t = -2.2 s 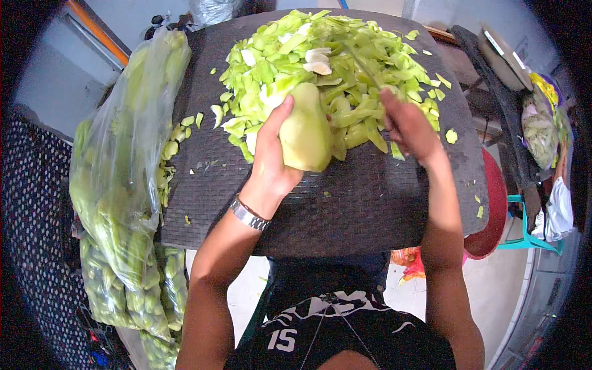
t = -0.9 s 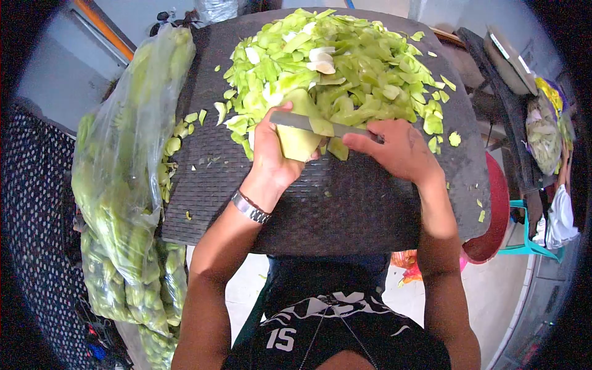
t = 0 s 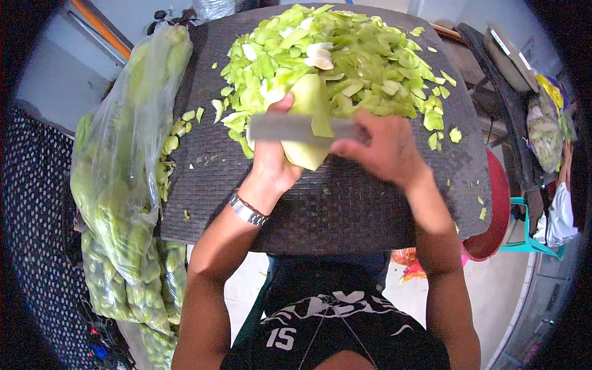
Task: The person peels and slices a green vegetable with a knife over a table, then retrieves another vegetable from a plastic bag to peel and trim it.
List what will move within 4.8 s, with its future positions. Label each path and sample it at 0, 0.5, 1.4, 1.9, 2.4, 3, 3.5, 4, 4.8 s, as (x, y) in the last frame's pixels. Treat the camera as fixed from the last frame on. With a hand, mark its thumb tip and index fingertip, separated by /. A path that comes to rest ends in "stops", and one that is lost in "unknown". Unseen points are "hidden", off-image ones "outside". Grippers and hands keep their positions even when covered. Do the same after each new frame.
kitchen knife with black handle: (319, 129) (364, 77) (310, 133) (301, 129) (355, 96) (347, 104) (339, 112) (406, 82) (321, 119)
peeled green chayote: (306, 123) (311, 129) (302, 118) (303, 117) (300, 121) (302, 116) (305, 121) (295, 116) (304, 127)
left hand: (278, 95)/(310, 92) (286, 95)/(325, 97) (278, 96)/(309, 94) (280, 93)/(306, 93) (281, 92)/(315, 98) (278, 89)/(314, 95) (280, 96)/(313, 98) (277, 91)/(300, 90) (288, 97)/(322, 102)
right hand: (333, 149)/(364, 132) (374, 101)/(397, 111) (322, 149)/(353, 133) (322, 147)/(355, 141) (366, 111)/(393, 118) (357, 113)/(365, 127) (357, 126)/(382, 113) (414, 75)/(386, 114) (340, 136)/(370, 126)

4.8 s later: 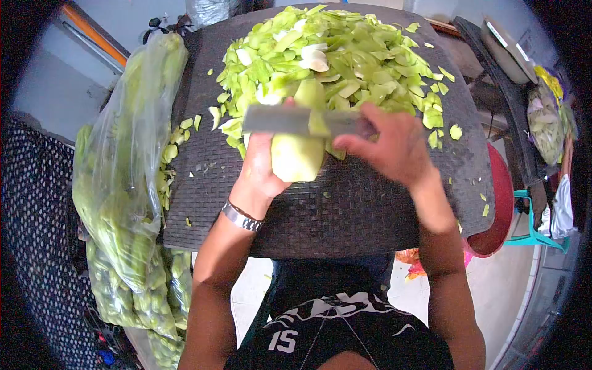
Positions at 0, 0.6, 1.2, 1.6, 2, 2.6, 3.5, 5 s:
kitchen knife with black handle: (316, 123) (373, 74) (297, 118) (285, 137) (317, 156) (301, 173) (293, 189) (336, 209)
peeled green chayote: (300, 132) (309, 142) (277, 124) (277, 121) (287, 144) (294, 163) (302, 180) (318, 206)
left hand: (282, 102)/(316, 105) (293, 107)/(324, 112) (248, 93)/(275, 88) (246, 94)/(277, 88) (251, 116)/(295, 106) (250, 138)/(284, 124) (241, 140)/(295, 130) (340, 157)/(316, 157)
right hand: (335, 140)/(366, 128) (387, 93)/(409, 106) (314, 156)/(320, 167) (318, 155)/(308, 174) (343, 193)/(308, 193) (319, 226)/(316, 201) (318, 229)/(327, 190) (359, 232)/(371, 215)

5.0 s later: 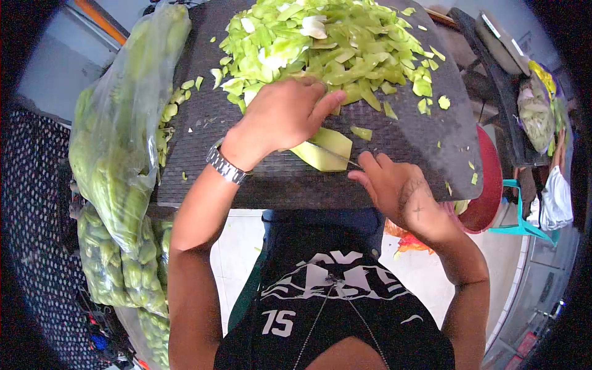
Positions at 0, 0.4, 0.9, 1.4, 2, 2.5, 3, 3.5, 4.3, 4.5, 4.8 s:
kitchen knife with black handle: (333, 154) (332, 146) (331, 145) (332, 144) (334, 140) (333, 125) (323, 133) (377, 43) (316, 85) stops
peeled green chayote: (316, 148) (319, 144) (319, 144) (319, 143) (322, 141) (312, 172) (301, 154) (296, 52) (254, 44) (250, 43) (258, 44)
left hand: (338, 100)/(315, 105) (335, 96)/(330, 87) (325, 98)/(327, 89) (325, 99)/(329, 91) (327, 92)/(325, 93) (326, 154)/(280, 123) (313, 154)/(289, 156) (258, 34)/(299, 26) (222, 31)/(249, 18) (219, 29)/(248, 18) (231, 25)/(263, 19)
right hand: (355, 176)/(366, 161) (360, 164)/(368, 158) (357, 162)/(369, 157) (359, 156)/(371, 151) (372, 147)/(370, 133) (358, 147)/(365, 141) (326, 175)/(328, 175) (370, 40)/(357, 46) (327, 106)/(319, 67) stops

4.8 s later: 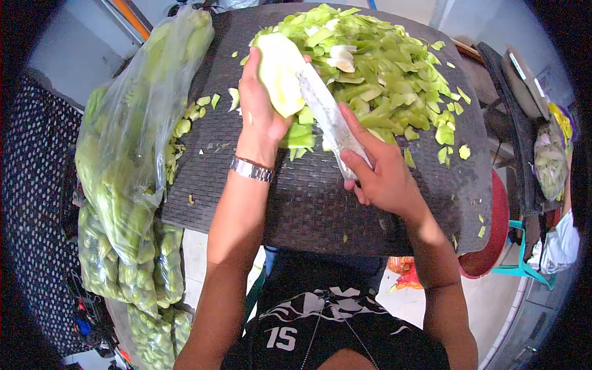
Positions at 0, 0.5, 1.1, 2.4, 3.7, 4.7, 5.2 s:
kitchen knife with black handle: (337, 132) (332, 136) (332, 142) (327, 130) (323, 130) (376, 93) (405, 116)
peeled green chayote: (281, 74) (283, 79) (288, 87) (273, 87) (294, 99) (449, 90) hidden
left hand: (254, 49)/(290, 45) (252, 58)/(292, 49) (257, 68)/(296, 58) (240, 62)/(276, 59) (248, 72)/(286, 64) (458, 78)/(459, 80) (364, 130)/(318, 123)
right hand: (346, 158)/(342, 111) (339, 157)/(336, 110) (333, 154)/(333, 110) (357, 162)/(337, 123) (354, 186)/(334, 142) (389, 105)/(398, 83) (404, 108)/(401, 101)

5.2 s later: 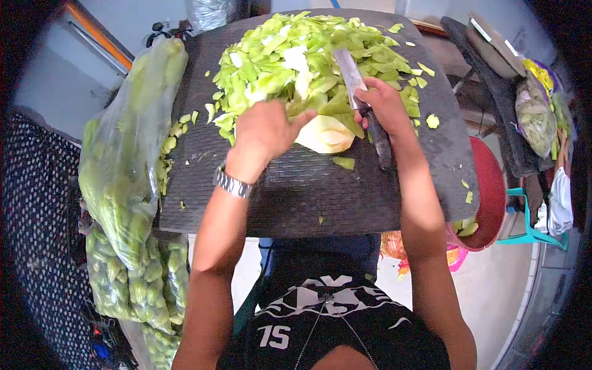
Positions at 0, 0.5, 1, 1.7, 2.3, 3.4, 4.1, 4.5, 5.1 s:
kitchen knife with black handle: (359, 97) (381, 85) (401, 90) (343, 173) (345, 174) (344, 171) (339, 180) (343, 175) (348, 175)
peeled chayote half with seed: (322, 134) (364, 146) (316, 107) (296, 93) (307, 99) (307, 99) (292, 96) (302, 99) (308, 103)
left hand: (316, 117)/(278, 120) (373, 134)/(360, 122) (316, 97)/(335, 91) (258, 75)/(294, 63) (278, 75)/(313, 70) (275, 75)/(310, 71) (269, 76)/(291, 64) (277, 78)/(304, 68) (283, 77)/(320, 76)
right hand: (355, 90)/(354, 85) (376, 78)/(380, 72) (397, 82)/(399, 65) (343, 195)/(355, 153) (346, 196)/(355, 154) (344, 192)/(353, 150) (340, 202)/(351, 162) (345, 195)/(354, 154) (349, 196)/(356, 154)

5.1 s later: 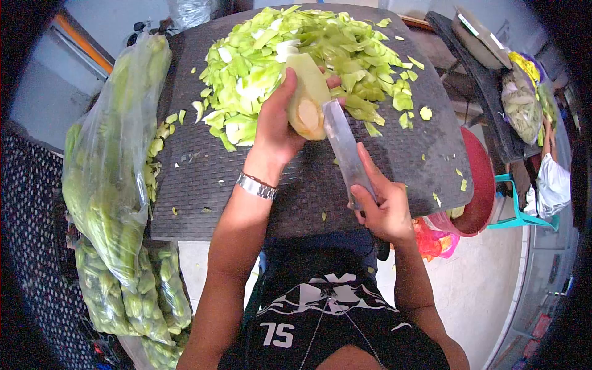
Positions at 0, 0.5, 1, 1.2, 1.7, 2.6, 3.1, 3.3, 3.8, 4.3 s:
kitchen knife with black handle: (352, 168) (357, 166) (362, 173) (359, 175) (359, 174) (351, 182) (353, 175) (354, 173) (360, 167) (360, 163)
peeled chayote half with seed: (307, 97) (307, 96) (311, 104) (312, 105) (309, 102) (302, 96) (305, 98) (307, 98) (309, 101) (322, 113)
left hand: (285, 69)/(320, 68) (286, 69)/(323, 69) (300, 73)/(329, 82) (297, 72)/(330, 81) (290, 72)/(323, 78) (281, 73)/(305, 67) (289, 72)/(311, 69) (274, 68)/(313, 64) (283, 68)/(312, 66) (300, 76)/(333, 79)
right hand: (354, 190)/(360, 147) (360, 188)/(363, 144) (370, 192)/(364, 151) (363, 194)/(361, 153) (365, 190)/(361, 150) (354, 199)/(356, 156) (358, 198)/(364, 155) (362, 194)/(365, 152) (369, 193)/(372, 155) (370, 186)/(372, 144)

